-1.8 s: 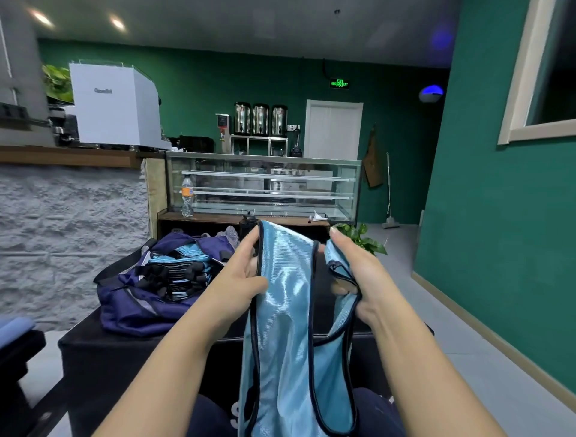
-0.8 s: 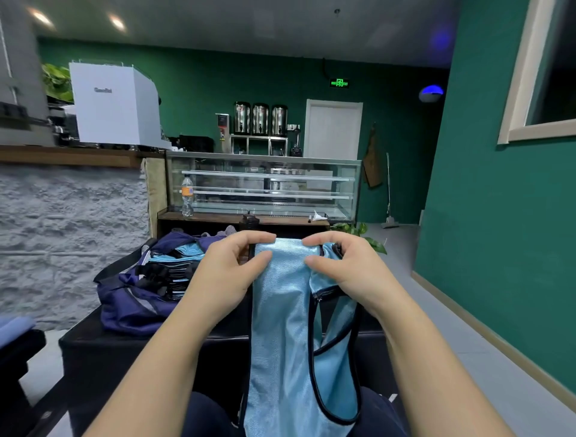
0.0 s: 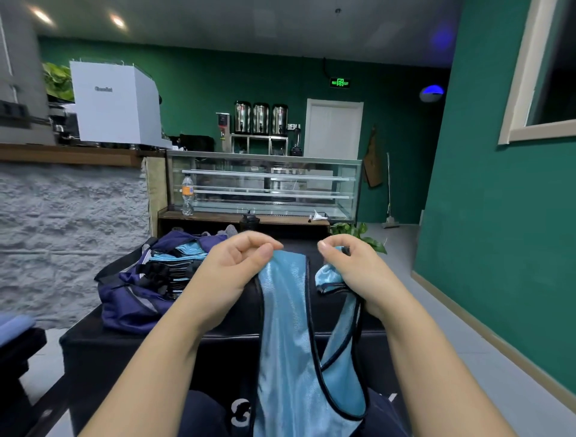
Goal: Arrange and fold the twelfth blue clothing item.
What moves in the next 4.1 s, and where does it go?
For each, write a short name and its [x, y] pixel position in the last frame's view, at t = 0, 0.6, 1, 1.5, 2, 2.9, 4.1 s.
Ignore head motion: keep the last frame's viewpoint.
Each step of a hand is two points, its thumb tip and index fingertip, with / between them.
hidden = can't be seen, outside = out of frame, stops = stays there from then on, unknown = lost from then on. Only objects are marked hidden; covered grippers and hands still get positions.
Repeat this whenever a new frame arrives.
light blue satin vest with black trim: [297, 351] [308, 358] [293, 345] [287, 340] [277, 348] [296, 310] [309, 297]
left hand: [281, 248]/[282, 250] [297, 258]/[294, 264] [315, 272]/[311, 272] [288, 272]/[284, 278] [302, 263]/[296, 253] [303, 210]/[262, 219] [312, 282]/[280, 273]
right hand: [318, 241]/[319, 255] [352, 244]/[356, 250] [300, 249]/[320, 253] [321, 256]/[307, 260] [298, 258]/[289, 256] [332, 202]/[326, 199] [343, 147]/[342, 162]

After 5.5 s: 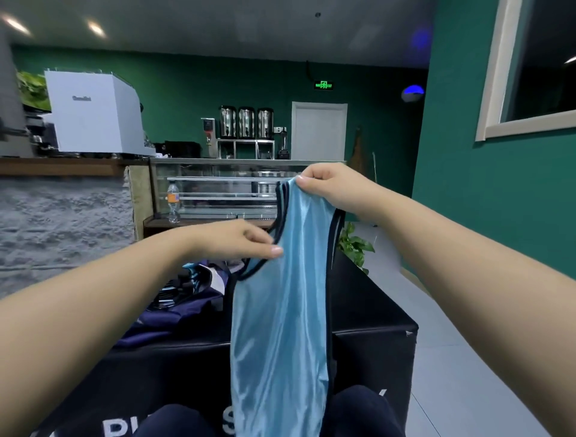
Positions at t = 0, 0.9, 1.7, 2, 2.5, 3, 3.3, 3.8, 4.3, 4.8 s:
light blue satin vest with black trim: [284, 311] [255, 309] [278, 305] [281, 305] [284, 306] [281, 310] [275, 311] [268, 315] [277, 302] [279, 298]
left hand: [292, 248]/[266, 263] [269, 187]/[281, 197] [275, 190]/[282, 186] [275, 188]/[286, 187] [285, 195]/[279, 193] [287, 194]/[281, 200] [289, 192]/[283, 202] [288, 194]/[286, 198] [283, 232]/[266, 212] [254, 253]/[224, 246]
right hand: [293, 177]/[299, 194] [306, 215]/[288, 190] [308, 204]/[313, 191] [325, 198]/[320, 194] [337, 192]/[320, 193] [314, 200]/[310, 188] [311, 207]/[322, 207] [312, 210]/[309, 195] [306, 170]/[298, 180] [325, 158]/[333, 171]

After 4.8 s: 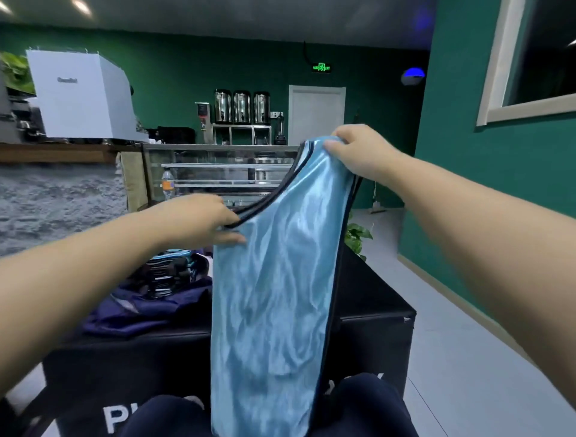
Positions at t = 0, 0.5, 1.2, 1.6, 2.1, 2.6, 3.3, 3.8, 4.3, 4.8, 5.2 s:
light blue satin vest with black trim: [277, 288] [283, 264] [283, 266] [278, 277] [274, 282] [277, 298] [278, 296] [280, 282] [283, 307] [286, 314] [287, 312]
left hand: [251, 243]/[221, 236] [256, 219]/[255, 210] [252, 246]/[261, 243] [258, 257]/[263, 251] [254, 266]/[261, 260] [253, 267]/[257, 261] [258, 265]/[258, 267] [246, 251]/[246, 249] [239, 290]/[255, 295] [294, 301]/[301, 280] [288, 298]/[304, 282]
right hand: [325, 142]/[334, 156] [317, 140]/[319, 149] [300, 197]/[304, 201] [298, 221]/[301, 225] [285, 236]/[286, 237] [292, 269]/[307, 266] [293, 268]/[304, 270] [298, 245]/[307, 241] [317, 287]/[307, 281] [312, 279]/[316, 273] [308, 277]/[314, 280]

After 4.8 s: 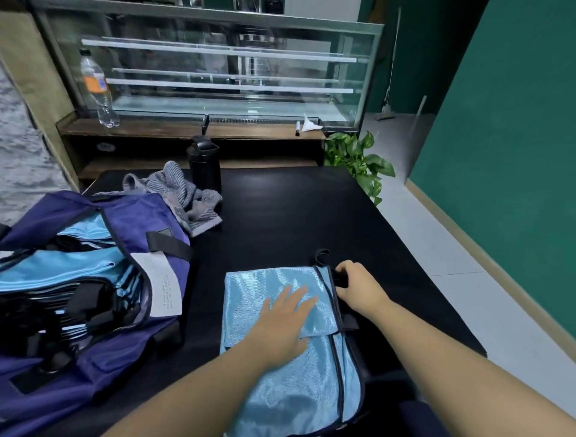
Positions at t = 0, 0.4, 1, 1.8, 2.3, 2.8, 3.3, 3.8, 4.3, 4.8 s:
light blue satin vest with black trim: [290, 350] [291, 342] [288, 340] [278, 301] [281, 319] [282, 321] [284, 320] [280, 324] [281, 321] [285, 319]
left hand: [304, 334]/[315, 293] [293, 322]/[318, 291] [312, 308]/[321, 306] [234, 225]/[233, 224] [237, 337]/[237, 329] [258, 305]/[263, 296] [250, 361]/[232, 367] [256, 272]/[236, 287] [245, 250]/[240, 258] [273, 268]/[263, 274]
right hand: [329, 286]/[336, 271] [323, 277]/[332, 282] [331, 252]/[327, 237] [318, 228]/[311, 224] [346, 333]/[339, 314] [298, 352]/[295, 325] [315, 305]/[314, 292] [286, 319]/[287, 298] [290, 318]/[282, 294] [298, 308]/[295, 288]

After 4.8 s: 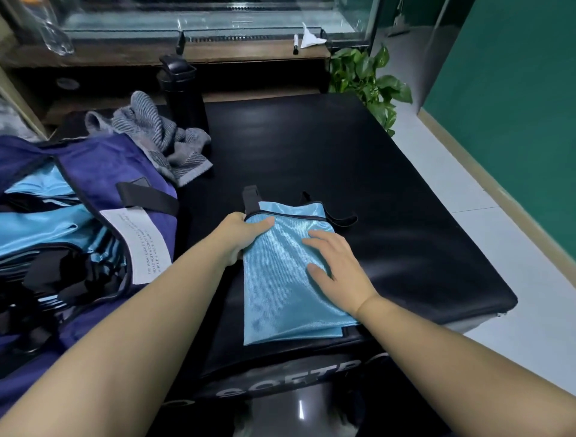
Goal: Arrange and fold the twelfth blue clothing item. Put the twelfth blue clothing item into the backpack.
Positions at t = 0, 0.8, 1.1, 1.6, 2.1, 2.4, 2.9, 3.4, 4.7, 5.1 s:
light blue satin vest with black trim: [292, 273] [292, 272] [287, 276] [285, 276] [281, 306] [275, 301] [272, 304] [199, 340] [4, 230] [22, 228]
purple duffel backpack: [68, 252] [68, 252] [68, 252] [68, 252] [68, 252] [68, 252] [68, 252] [68, 252] [68, 252] [49, 268]
left hand: [276, 218]/[264, 225] [235, 263]/[249, 231] [240, 309]/[277, 304] [259, 311]/[274, 305] [239, 296]/[249, 296] [233, 282]/[231, 292] [246, 289]/[239, 299] [193, 291]/[163, 286] outside/[71, 206] [37, 233]/[77, 199]
right hand: [307, 262]/[302, 239] [324, 256]/[317, 250] [324, 310]/[315, 294] [304, 347]/[307, 302] [321, 286]/[319, 296] [309, 269]/[316, 283] [309, 283]/[321, 273] [192, 293]/[199, 270] [93, 237]/[90, 221] [111, 192]/[108, 183]

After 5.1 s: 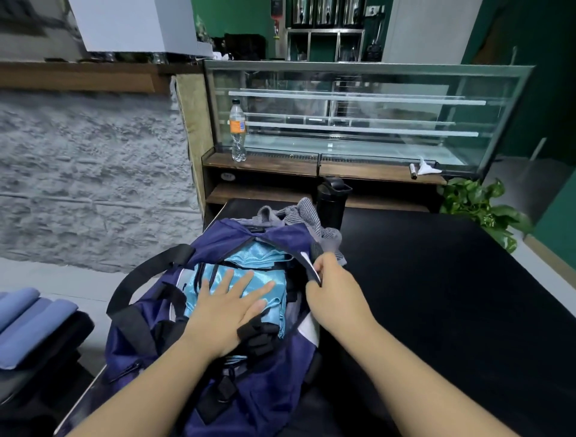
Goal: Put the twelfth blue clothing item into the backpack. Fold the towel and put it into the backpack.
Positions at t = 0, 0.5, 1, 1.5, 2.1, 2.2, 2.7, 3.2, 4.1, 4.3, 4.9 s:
light blue satin vest with black trim: [243, 293] [239, 293] [229, 290] [228, 289] [236, 284] [241, 283] [237, 283] [244, 283] stops
purple duffel backpack: [220, 324] [226, 325] [218, 328] [224, 332] [219, 334] [217, 328] [220, 327] [225, 325] [215, 330] [210, 336] [221, 310]
left hand: [260, 302]/[274, 277] [232, 277]/[238, 264] [187, 265]/[201, 250] [184, 304]/[176, 274] [171, 280]/[179, 277] [160, 267]/[168, 264] [214, 279]/[180, 274] [145, 366]/[148, 310] [262, 314]/[251, 280] [340, 308]/[336, 269] [322, 262]/[317, 244]
right hand: [313, 281]/[313, 273] [249, 311]/[246, 283] [246, 317]/[245, 290] [246, 317]/[245, 289] [247, 318]/[247, 291] [248, 317]/[248, 291] [244, 320]/[245, 291] [277, 421]/[274, 411] [307, 369]/[278, 351] [361, 354]/[341, 322] [448, 368]/[438, 337]

